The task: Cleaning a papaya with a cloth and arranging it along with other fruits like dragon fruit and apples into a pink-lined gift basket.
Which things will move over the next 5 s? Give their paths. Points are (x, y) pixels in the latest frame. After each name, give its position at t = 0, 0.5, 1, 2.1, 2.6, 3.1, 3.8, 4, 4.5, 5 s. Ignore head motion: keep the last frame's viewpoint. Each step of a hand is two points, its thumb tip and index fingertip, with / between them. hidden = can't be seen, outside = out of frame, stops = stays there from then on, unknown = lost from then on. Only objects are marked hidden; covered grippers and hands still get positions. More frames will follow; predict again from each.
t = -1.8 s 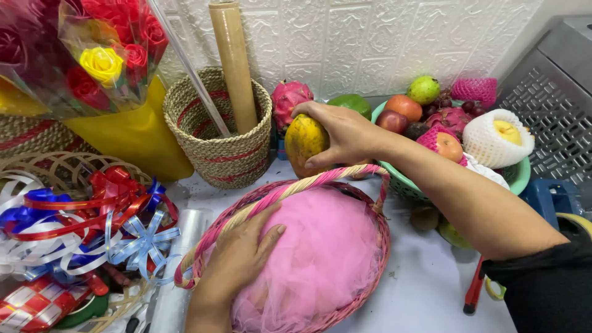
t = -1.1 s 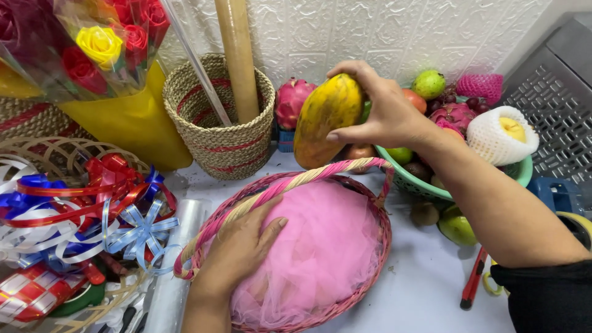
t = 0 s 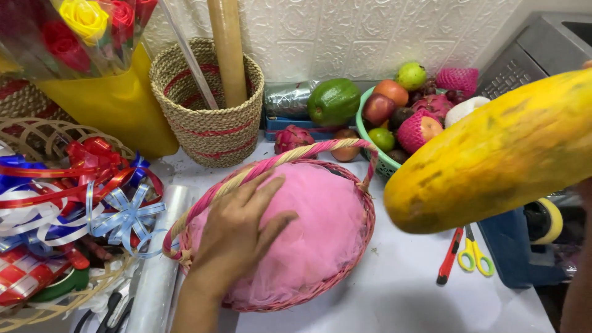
yellow papaya: (495, 153) (319, 210) (284, 206) (281, 217) (277, 215) (278, 209) (287, 217) (295, 211) (312, 218) (290, 223)
left hand: (297, 219)/(286, 179) (284, 246)/(261, 199) (241, 228)/(208, 189) (265, 262)/(221, 210) (252, 263)/(207, 213) (242, 252)/(206, 212) (257, 267)/(208, 222) (272, 268)/(228, 229) (301, 286)/(275, 201) (261, 192)/(292, 195)
right hand: (578, 159)/(569, 84) (382, 208)/(375, 174) (341, 204)/(332, 172) (321, 228)/(321, 173) (328, 219)/(323, 175) (333, 196)/(322, 175) (354, 214)/(337, 168) (362, 184)/(337, 159) (342, 153)/(332, 159) (312, 154)/(310, 154)

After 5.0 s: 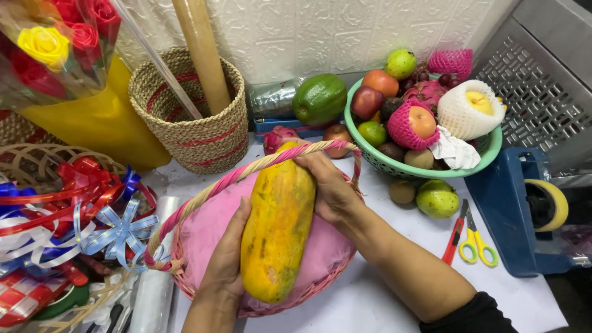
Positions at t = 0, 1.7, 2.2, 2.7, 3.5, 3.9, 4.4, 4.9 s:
yellow papaya: (278, 225) (266, 207) (268, 208) (265, 211) stops
white cloth: (456, 151) (456, 151) (456, 151) (456, 151) (450, 141) (454, 142) (451, 139) (468, 128)
left hand: (244, 196)/(280, 196) (235, 186)/(263, 184) (233, 186)/(268, 184) (232, 189)/(266, 187) stops

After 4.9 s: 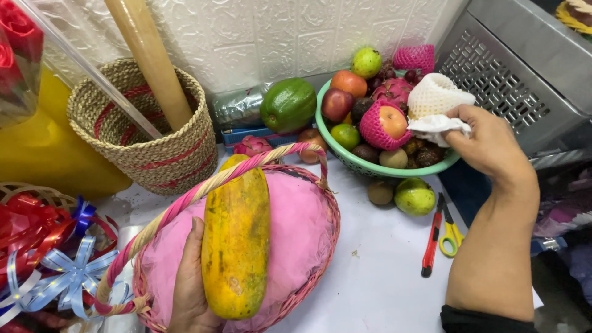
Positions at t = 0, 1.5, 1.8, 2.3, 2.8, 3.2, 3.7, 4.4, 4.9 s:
yellow papaya: (236, 238) (238, 211) (237, 226) (237, 252) (236, 246) (239, 242) (241, 242) (239, 228) (244, 259)
white cloth: (437, 128) (207, 269) (210, 255) (219, 188) (210, 237) (231, 159) (226, 162) (207, 256) (218, 213)
left hand: (195, 220)/(235, 210) (206, 218)/(240, 201) (207, 217)/(238, 203) (203, 219)/(233, 204) (204, 219)/(235, 205) (201, 220)/(240, 211) (205, 222)/(234, 212) (195, 221)/(234, 202) (206, 219)/(234, 205)
right hand: (452, 138)/(445, 124) outside/(212, 289) (248, 284)/(211, 262) (240, 205)/(216, 184) (242, 264)/(213, 234) (255, 164)/(240, 148) (251, 173)/(233, 155) (247, 292)/(216, 264) (236, 225)/(215, 204)

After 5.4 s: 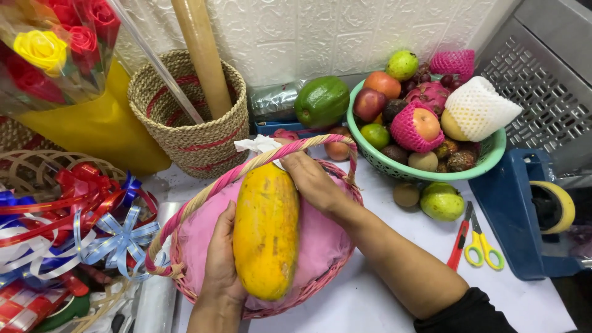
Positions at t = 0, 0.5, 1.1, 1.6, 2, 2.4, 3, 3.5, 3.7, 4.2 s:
yellow papaya: (266, 229) (259, 241) (260, 199) (266, 239) (273, 232) (268, 233) (263, 207) (268, 238) (265, 236) (261, 201)
white cloth: (263, 148) (247, 176) (229, 266) (252, 180) (264, 155) (259, 158) (214, 271) (254, 173) (253, 169) (219, 268)
left hand: (234, 204)/(264, 197) (232, 209)/(262, 203) (230, 191)/(268, 183) (229, 201)/(267, 193) (241, 202)/(268, 196) (239, 201)/(271, 197) (237, 198)/(267, 192) (238, 200)/(267, 196) (237, 201)/(267, 197) (239, 200)/(270, 193)
right hand: (284, 155)/(272, 142) (267, 196)/(252, 176) (258, 294)/(232, 273) (269, 190)/(255, 169) (286, 158)/(276, 147) (284, 164)/(271, 157) (247, 298)/(226, 290) (269, 172)/(272, 178) (269, 182)/(262, 174) (245, 301)/(226, 272)

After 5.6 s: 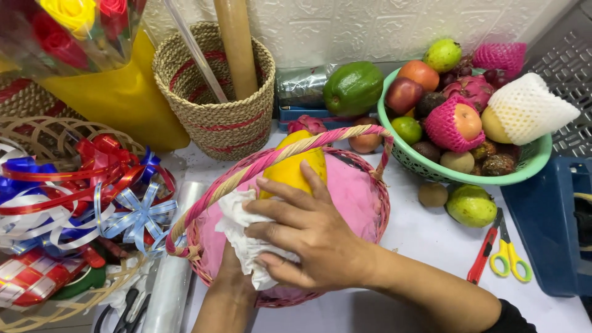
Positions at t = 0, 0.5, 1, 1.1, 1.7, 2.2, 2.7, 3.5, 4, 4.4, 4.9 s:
yellow papaya: (292, 176) (294, 212) (315, 198) (315, 196) (308, 207) (287, 226) (285, 179) (276, 205) (280, 176) (274, 191) (290, 202)
white cloth: (248, 233) (304, 140) (314, 134) (319, 131) (308, 123) (270, 189) (264, 220) (316, 135) (336, 121) (340, 141) (358, 174)
left hand: (262, 187)/(286, 180) (263, 191)/(286, 178) (289, 207)/(276, 173) (290, 210)/(284, 174) (286, 210)/(298, 181) (252, 185)/(290, 173) (257, 183)/(296, 180) (224, 186)/(264, 176) (207, 204)/(229, 180) (198, 215)/(223, 192) (283, 251)/(234, 197)
right hand: (259, 254)/(251, 232) (306, 154)/(305, 138) (325, 142)/(309, 120) (331, 145)/(311, 120) (321, 151)/(304, 119) (289, 200)/(265, 179) (275, 237)/(256, 210) (309, 154)/(302, 125) (336, 139)/(330, 102) (343, 153)/(337, 134) (353, 188)/(359, 150)

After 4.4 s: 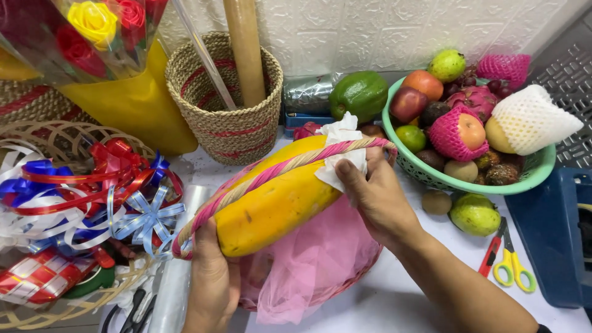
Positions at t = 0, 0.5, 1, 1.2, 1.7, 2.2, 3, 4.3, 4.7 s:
yellow papaya: (278, 196) (292, 207) (295, 217) (291, 217) (293, 217) (296, 220) (299, 223) (292, 221) (291, 222)
white cloth: (342, 148) (360, 180) (355, 189) (350, 190) (351, 181) (366, 270) (331, 269) (359, 212) (358, 215)
pink tulle lining: (310, 254) (310, 254) (310, 254) (310, 254) (310, 254) (303, 263) (304, 268) (310, 263) (310, 263)
left hand: (203, 217)/(228, 195) (285, 255)/(238, 201) (287, 262)/(244, 204) (283, 259)/(239, 205) (281, 261)/(231, 202) (306, 316)/(296, 280) (289, 270)/(266, 230) (269, 264)/(230, 217) (269, 264)/(226, 214)
right hand: (345, 160)/(339, 141) (354, 194)/(361, 157) (344, 213)/(355, 171) (338, 214)/(348, 174) (357, 209)/(351, 179) (376, 275)/(367, 257) (339, 281)/(327, 267) (347, 220)/(345, 181) (341, 228)/(339, 180)

